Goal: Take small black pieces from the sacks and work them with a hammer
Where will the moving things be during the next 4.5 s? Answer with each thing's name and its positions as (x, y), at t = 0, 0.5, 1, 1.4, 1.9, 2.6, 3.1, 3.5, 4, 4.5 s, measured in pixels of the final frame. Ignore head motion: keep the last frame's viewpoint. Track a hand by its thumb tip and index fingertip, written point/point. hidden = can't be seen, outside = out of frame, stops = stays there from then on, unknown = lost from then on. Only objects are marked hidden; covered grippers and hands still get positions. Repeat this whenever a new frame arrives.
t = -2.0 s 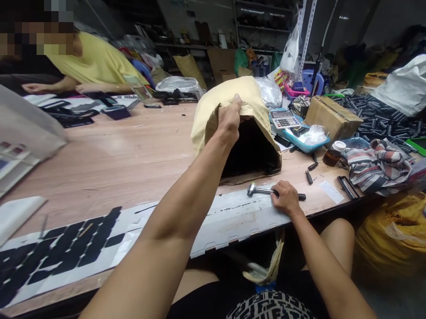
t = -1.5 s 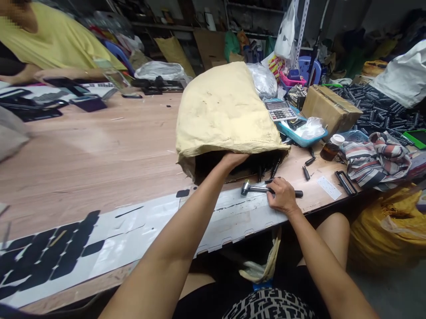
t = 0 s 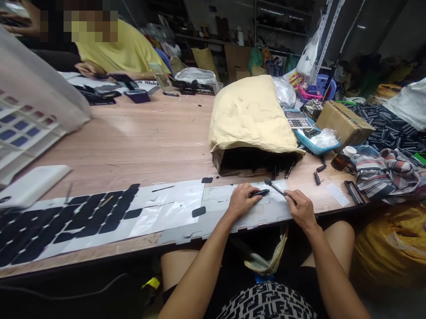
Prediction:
small metal hammer: (282, 192) (283, 201) (281, 204) (280, 199) (282, 192) (283, 193) (282, 193) (284, 191) (283, 201) (278, 202)
small black piece: (260, 192) (262, 197) (260, 199) (261, 198) (264, 219) hidden hidden hidden hidden hidden
small black piece: hidden hidden hidden hidden hidden hidden (271, 173) (260, 197) stops
left hand: (261, 196)/(261, 191) (261, 201)/(263, 197) (261, 202)/(263, 198) (261, 202)/(262, 198) (262, 224)/(264, 217) (268, 180)/(267, 182) (272, 173)/(269, 172) (259, 199)/(259, 194) stops
right hand: (288, 196)/(283, 191) (290, 207)/(283, 202) (288, 210)/(281, 206) (287, 203)/(282, 199) (287, 194)/(284, 191) (287, 195)/(285, 192) (287, 197)/(285, 193) (289, 195)/(286, 191) (290, 204)/(285, 201) (284, 206)/(279, 203)

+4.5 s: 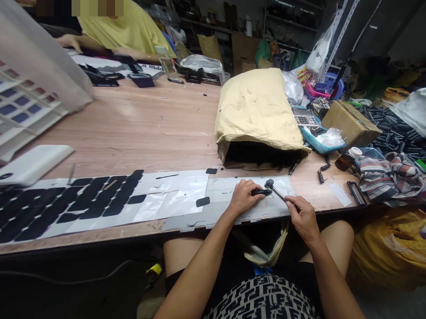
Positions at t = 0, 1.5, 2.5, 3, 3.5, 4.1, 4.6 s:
small metal hammer: (282, 198) (281, 186) (281, 186) (284, 193) (279, 197) (280, 187) (281, 187)
small black piece: hidden hidden (265, 193) (265, 192) (263, 192) (267, 202) hidden
left hand: (263, 195)/(262, 191) (269, 208)/(269, 202) (264, 195)/(263, 191) (264, 195)/(264, 190) (264, 195)/(263, 193) (266, 207)/(266, 203) (266, 238)/(269, 232)
right hand: (288, 202)/(283, 198) (286, 189)/(282, 184) (286, 188)/(283, 183) (291, 197)/(284, 193) (286, 199)/(280, 196) (285, 189)/(281, 185) (285, 189)/(282, 185)

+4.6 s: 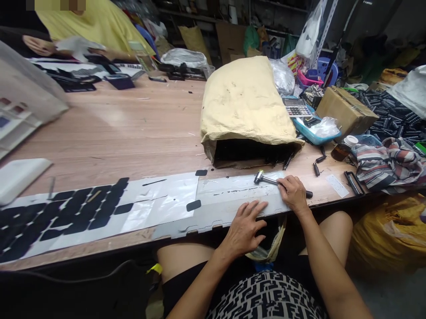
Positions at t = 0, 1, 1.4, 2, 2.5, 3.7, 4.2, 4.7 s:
small metal hammer: (276, 183) (280, 180) (283, 183) (281, 190) (278, 182) (281, 183) (280, 184) (277, 180)
small black piece: hidden (248, 191) (258, 189) (258, 188) (256, 190) hidden hidden hidden
small black piece: (287, 162) (287, 162) (287, 162) (287, 162) (287, 162) (287, 162) (290, 158) (255, 188)
left hand: (263, 236)/(266, 229) (251, 192)/(250, 186) (259, 192)/(259, 187) (258, 192)/(259, 187) (258, 194)/(258, 190) (281, 170)/(280, 170) (287, 163)/(284, 163) (257, 191)/(256, 187)
right hand: (280, 185)/(277, 181) (283, 182)/(281, 179) (288, 187)/(282, 182) (287, 194)/(281, 191) (284, 186)/(279, 183) (280, 185)/(276, 182) (280, 186)/(276, 182) (282, 183)/(278, 180)

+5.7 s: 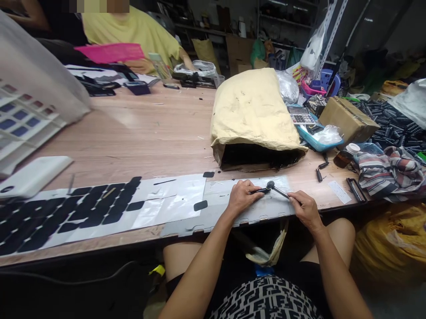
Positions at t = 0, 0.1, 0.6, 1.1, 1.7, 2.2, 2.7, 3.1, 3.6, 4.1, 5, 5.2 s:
small metal hammer: (285, 194) (284, 193) (283, 184) (279, 183) (279, 184) (279, 184) (283, 181) (284, 181) (283, 193) (279, 191) (281, 185) (281, 185)
small black piece: (261, 191) (261, 190) (261, 191) (261, 199) hidden hidden hidden hidden hidden hidden hidden hidden
small black piece: hidden hidden hidden hidden hidden hidden (241, 176) (262, 190) (261, 190) (261, 189) (265, 230) hidden
left hand: (262, 193)/(262, 188) (262, 193)/(262, 188) (262, 193)/(262, 189) (263, 205)/(264, 200) (264, 209)/(265, 205) (236, 169)/(236, 164) (244, 178)/(242, 175) (261, 192)/(262, 188) (260, 193)/(263, 188) (261, 192)/(261, 189) (258, 232)/(264, 225) (260, 238)/(265, 231)
right hand: (291, 197)/(286, 195) (291, 196)/(285, 194) (288, 188)/(283, 185) (284, 185)/(280, 182) (284, 185)/(280, 182) (284, 186)/(280, 183) (287, 184)/(284, 180) (289, 183)/(284, 180) (289, 194)/(284, 192) (285, 192)/(279, 191) (286, 187)/(282, 184) (286, 187)/(282, 184)

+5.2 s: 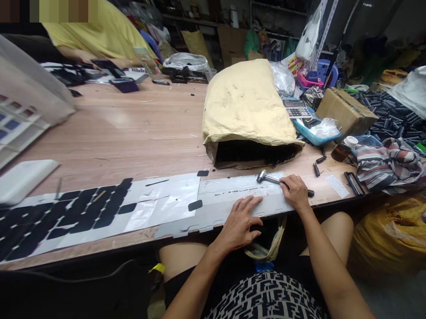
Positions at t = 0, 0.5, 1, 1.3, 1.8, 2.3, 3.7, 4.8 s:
small black piece: hidden hidden hidden (237, 156) (256, 186) (257, 188) (258, 198) hidden
left hand: (257, 235)/(262, 228) (245, 159)/(244, 155) (249, 152)/(245, 154) (245, 159)/(240, 159) (257, 188)/(257, 184) (257, 191)/(257, 188) (258, 202)/(259, 197) (254, 153)/(252, 152)
right hand: (283, 183)/(279, 181) (282, 183)/(279, 181) (283, 184)/(280, 182) (282, 184)/(280, 182) (285, 182)/(282, 180) (290, 190)/(284, 188) (282, 181)/(279, 179) (282, 182)/(279, 180)

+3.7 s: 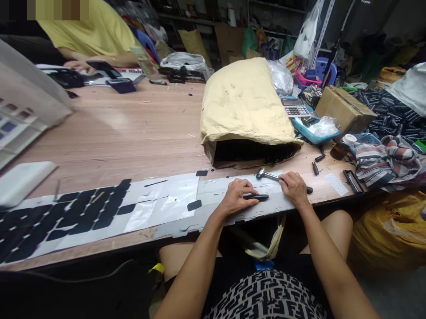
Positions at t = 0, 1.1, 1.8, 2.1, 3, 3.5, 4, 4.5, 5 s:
small metal hammer: (278, 179) (276, 179) (278, 177) (280, 178) (274, 190) (277, 179) stops
small black piece: hidden hidden (256, 190) (257, 189) (255, 189) (258, 193) (262, 229) hidden hidden
left hand: (257, 201)/(258, 196) (253, 152)/(250, 151) (259, 194)/(259, 187) (257, 192)/(256, 189) (258, 192)/(256, 189) (261, 195)/(260, 194) (261, 233)/(263, 226) (256, 158)/(253, 158) (253, 164)/(249, 162)
right hand: (281, 180)/(278, 178) (281, 181)/(278, 178) (281, 181)/(280, 178) (285, 181)/(281, 177) (281, 191)/(275, 189) (281, 181)/(277, 178) stops

